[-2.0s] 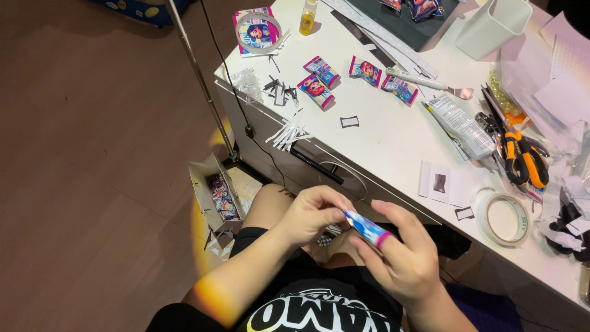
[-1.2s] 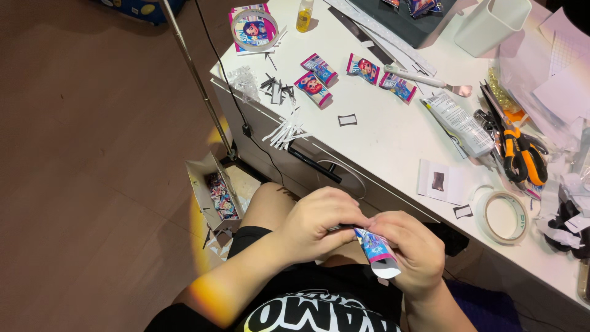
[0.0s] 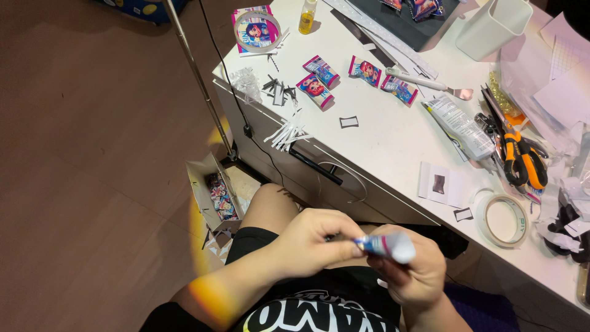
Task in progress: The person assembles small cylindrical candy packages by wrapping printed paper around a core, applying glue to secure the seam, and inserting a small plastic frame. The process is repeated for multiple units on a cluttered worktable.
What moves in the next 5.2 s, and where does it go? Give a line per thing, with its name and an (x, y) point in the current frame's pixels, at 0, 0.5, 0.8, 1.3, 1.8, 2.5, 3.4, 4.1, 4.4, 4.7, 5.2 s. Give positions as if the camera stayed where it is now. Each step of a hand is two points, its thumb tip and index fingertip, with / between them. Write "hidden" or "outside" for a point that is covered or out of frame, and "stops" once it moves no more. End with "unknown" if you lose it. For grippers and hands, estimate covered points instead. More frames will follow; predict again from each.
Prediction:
pink and blue printed paper candy wrapper: (383, 246) (367, 229) (369, 237) (369, 239) (364, 242) (394, 213) (353, 218) (347, 218) (333, 201) (325, 176) (351, 138)
small black frame sticker: (348, 122) (348, 122) (348, 122) (348, 122) (348, 122) (348, 122) (348, 122) (348, 122) (348, 122) (348, 122) (357, 153)
left hand: (362, 251)/(365, 245) (348, 225)/(346, 217) (352, 227)/(355, 222) (352, 228)/(353, 220) (351, 217)/(351, 218) (324, 195)/(322, 205) (337, 217)/(336, 211) (336, 213)/(335, 211) (317, 196)/(319, 192) (308, 169)/(309, 164) (337, 139)/(334, 123)
right hand: (376, 259)/(372, 257) (373, 244)/(376, 236) (351, 244)/(362, 226) (353, 247)/(365, 233) (351, 247)/(359, 236) (385, 220)/(396, 222) (346, 233)/(359, 215) (338, 229)/(345, 216) (359, 207)/(360, 197) (334, 152)/(347, 120) (373, 181)/(370, 175)

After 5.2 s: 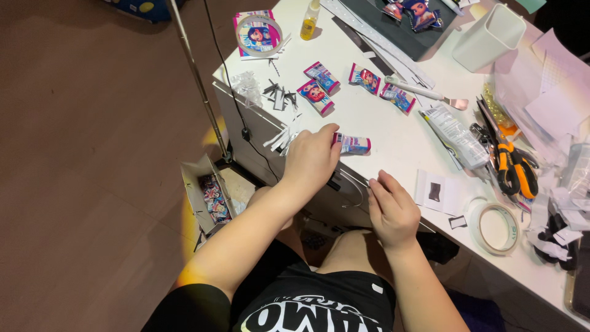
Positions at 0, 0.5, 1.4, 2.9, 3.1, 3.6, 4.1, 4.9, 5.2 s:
pink and blue printed paper candy wrapper: (352, 145) (358, 141) (358, 141) (358, 141) (358, 141) (358, 141) (368, 141) (366, 184) (378, 191)
small black frame sticker: (356, 160) (367, 196) (364, 206) (363, 204) (354, 193) (371, 200) (390, 195) hidden hidden
small white sticker backing paper: hidden hidden hidden (375, 206) (385, 199) hidden hidden hidden hidden
left hand: (337, 145)/(335, 129) (359, 192)/(361, 194) (355, 206)/(361, 208) (350, 204)/(354, 204) (338, 192)/(340, 195) (358, 195)/(354, 197) (363, 157)/(361, 137) (364, 189)/(366, 170) (370, 193)/(375, 173)
right hand: (372, 188)/(370, 181) (372, 195)/(369, 191) (362, 208)/(364, 201) (382, 210)/(383, 216) (389, 208)/(388, 213) (383, 204)/(380, 202) (399, 197)/(401, 193) (400, 207)/(403, 208) (384, 205)/(382, 205)

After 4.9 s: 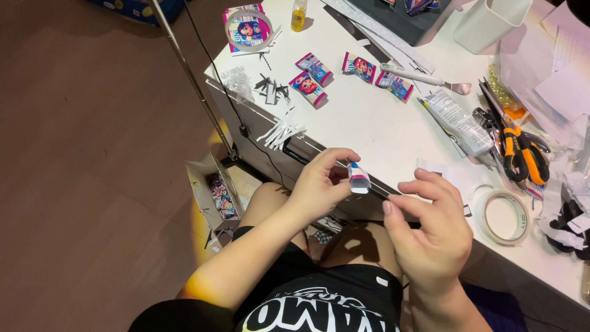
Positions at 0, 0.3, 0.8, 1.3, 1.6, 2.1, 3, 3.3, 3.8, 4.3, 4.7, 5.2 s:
pink and blue printed paper candy wrapper: (358, 177) (365, 183) (357, 175) (353, 175) (352, 174) (370, 181) (370, 208) (358, 214) (360, 237) (366, 244) (357, 251) (359, 250)
left hand: (357, 182)/(359, 162) (363, 186)/(367, 165) (350, 184)/(355, 158) (343, 180)/(348, 156) (341, 177)/(346, 155) (343, 186)/(340, 147) (350, 203)/(350, 196) (341, 204)/(346, 196) (345, 224)/(353, 221) (346, 235)/(343, 233) (343, 241)/(339, 240) (344, 239)/(348, 237)
right hand: (390, 199)/(393, 200) (373, 197)/(371, 197) (361, 199)/(362, 185) (355, 194)/(357, 187) (350, 191)/(352, 178) (366, 190)/(367, 183) (365, 222)/(360, 205) (367, 245)/(378, 221) (352, 247)/(361, 225) (360, 257)/(374, 245) (343, 264)/(356, 248) (351, 271)/(393, 246)

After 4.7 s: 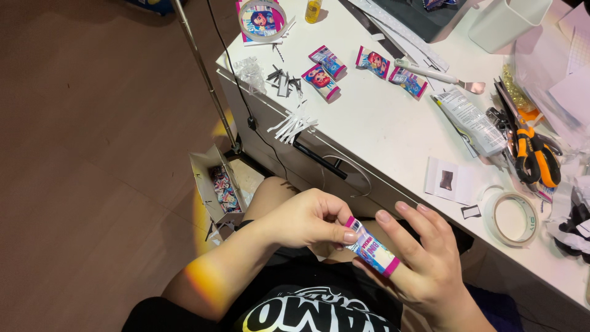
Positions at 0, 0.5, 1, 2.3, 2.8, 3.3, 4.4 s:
pink and blue printed paper candy wrapper: (372, 247) (375, 246) (375, 246) (350, 268) (348, 256) (355, 245) (371, 223)
left hand: (355, 237)/(350, 236) (356, 235)/(359, 234) (358, 236)/(347, 242) (365, 242)/(362, 245) (362, 236)/(354, 240) (361, 227)/(361, 230) (351, 203)/(353, 199)
right hand: (355, 260)/(370, 244) (365, 267)/(413, 243) (362, 257)/(404, 246) (370, 245)/(362, 250) (367, 239)/(366, 245) (376, 234)/(374, 233) (353, 235)/(370, 207)

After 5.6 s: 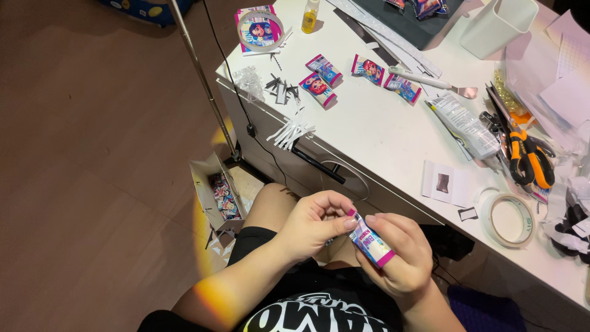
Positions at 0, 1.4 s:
pink and blue printed paper candy wrapper: (370, 241) (354, 207)
left hand: (354, 224)/(352, 212) (340, 194)/(339, 189)
right hand: (358, 244)/(369, 236) (351, 206)/(364, 214)

